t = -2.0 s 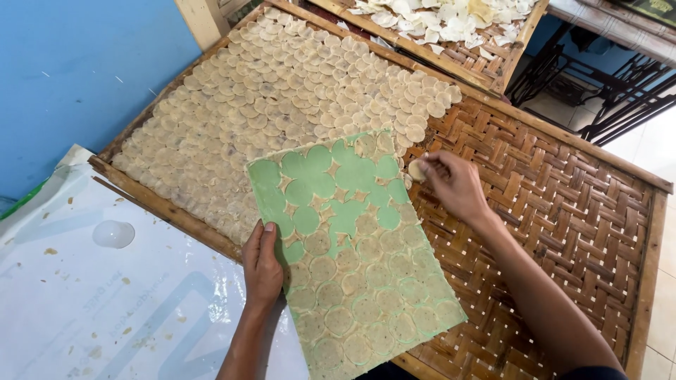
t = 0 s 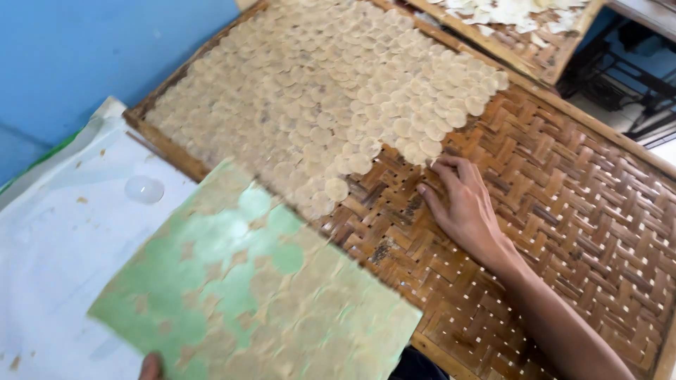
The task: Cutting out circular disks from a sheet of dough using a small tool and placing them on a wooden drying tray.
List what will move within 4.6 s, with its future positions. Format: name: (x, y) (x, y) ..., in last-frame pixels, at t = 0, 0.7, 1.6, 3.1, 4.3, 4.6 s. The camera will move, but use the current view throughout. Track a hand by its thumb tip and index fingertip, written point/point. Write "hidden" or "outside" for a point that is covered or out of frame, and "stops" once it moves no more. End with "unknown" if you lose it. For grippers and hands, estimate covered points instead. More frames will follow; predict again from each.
green board with cut dough sheet: hidden (275, 299) (277, 330) (273, 322) (263, 316) (264, 314)
round dough disk: hidden (283, 258) (303, 261) (324, 245) hidden hidden
round dough disk: hidden hidden hidden hidden (229, 353) (216, 359)
right hand: (422, 187)/(429, 169) (285, 277)/(277, 264) (311, 260)/(309, 255) (331, 253)/(328, 241) (233, 352)/(236, 346) (226, 364)/(220, 351)

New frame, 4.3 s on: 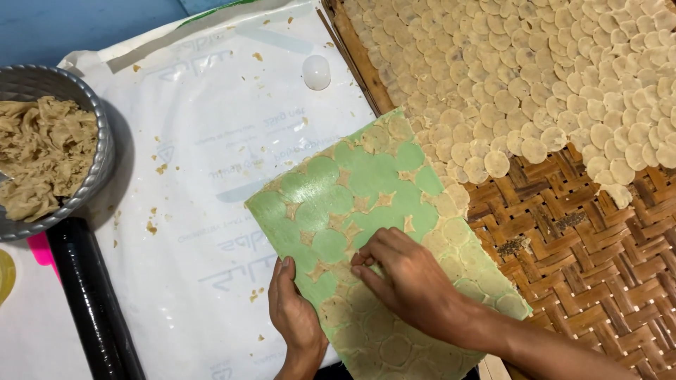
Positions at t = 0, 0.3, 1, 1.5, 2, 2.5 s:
round dough disk: (354, 269) (350, 270) (372, 257) (398, 246) (426, 226) (475, 214)
left hand: (287, 266)/(305, 247) (286, 268)/(305, 250) (286, 268)/(305, 253) (286, 269)/(294, 253) (288, 267)/(307, 255) (284, 268)/(291, 252)
right hand: (359, 271)/(362, 267) (358, 279)/(356, 265) (378, 260)/(368, 242) (410, 274)/(389, 232) (439, 255)/(430, 213) (484, 209)/(481, 182)

